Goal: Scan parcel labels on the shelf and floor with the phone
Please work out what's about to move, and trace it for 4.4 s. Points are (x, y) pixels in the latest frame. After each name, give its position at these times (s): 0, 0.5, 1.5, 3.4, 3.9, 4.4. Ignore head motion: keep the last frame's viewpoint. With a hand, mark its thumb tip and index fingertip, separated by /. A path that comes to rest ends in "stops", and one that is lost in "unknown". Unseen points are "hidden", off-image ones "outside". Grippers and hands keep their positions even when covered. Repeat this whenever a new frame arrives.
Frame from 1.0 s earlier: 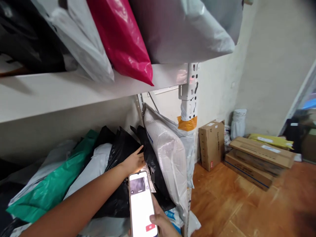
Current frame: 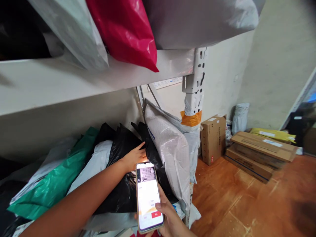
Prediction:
smartphone: (149, 197) (149, 199) (148, 208) hidden hidden hidden
slim black plastic mailer: (156, 161) (156, 161) (157, 162) (152, 152) (150, 152) (153, 160)
glossy black plastic mailer: (122, 174) (122, 174) (122, 174) (122, 174) (125, 185) (121, 186)
left hand: (147, 165)/(153, 160) (147, 165)/(153, 160) (146, 162)/(152, 158) (146, 149)/(144, 149) (148, 163)/(155, 155) (141, 157)/(142, 143)
right hand: (154, 204)/(149, 178) (145, 223)/(153, 182) outside/(147, 187) unknown

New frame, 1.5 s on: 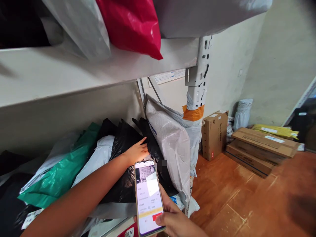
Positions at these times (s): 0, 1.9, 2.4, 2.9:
slim black plastic mailer: (158, 157) (153, 147) (151, 147) (154, 155)
glossy black plastic mailer: (123, 170) (123, 170) (127, 177) (124, 177)
left hand: (148, 156)/(153, 152) (148, 144)/(145, 144) (149, 157)/(156, 149) (142, 151)/(143, 138)

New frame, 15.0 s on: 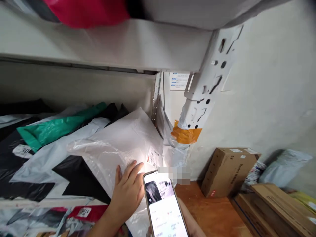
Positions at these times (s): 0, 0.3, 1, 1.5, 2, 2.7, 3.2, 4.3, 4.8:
smartphone: hidden (170, 209) (172, 214) (170, 209) (168, 206) (168, 206) (168, 207) (164, 203) (180, 230)
left hand: (137, 184)/(143, 179) (141, 182)/(144, 180) (141, 183)/(145, 177) (141, 183)/(145, 177) (143, 182)/(147, 176) (143, 182)/(146, 174) (143, 182)/(147, 173) (147, 222)/(158, 191) (149, 199)/(157, 189)

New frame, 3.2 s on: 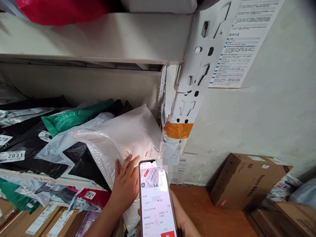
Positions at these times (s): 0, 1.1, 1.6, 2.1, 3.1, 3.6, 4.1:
smartphone: (157, 199) (156, 196) (168, 224) outside outside outside outside
white bubble mailer: (124, 146) (125, 147) (129, 146) (131, 144) (135, 144) stops
left hand: (139, 174)/(143, 166) (139, 211)/(152, 184) (144, 191)/(153, 183) (136, 213)/(150, 196) outside outside outside
right hand: (166, 234)/(154, 182) (164, 211)/(157, 186) unknown

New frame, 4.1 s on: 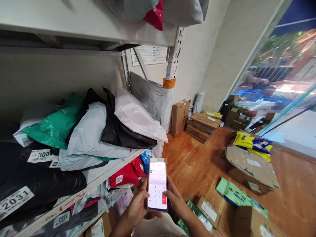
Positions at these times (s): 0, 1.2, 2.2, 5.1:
smartphone: (157, 185) (163, 184) (168, 170) (161, 158)
blue plastic parcel: (148, 158) (148, 158) hidden (142, 170)
left hand: (149, 195)/(153, 174) (157, 195)/(162, 176) unknown
right hand: (164, 194)/(160, 174) (170, 182)/(165, 174) (175, 167)/(168, 168) (163, 166)/(161, 155)

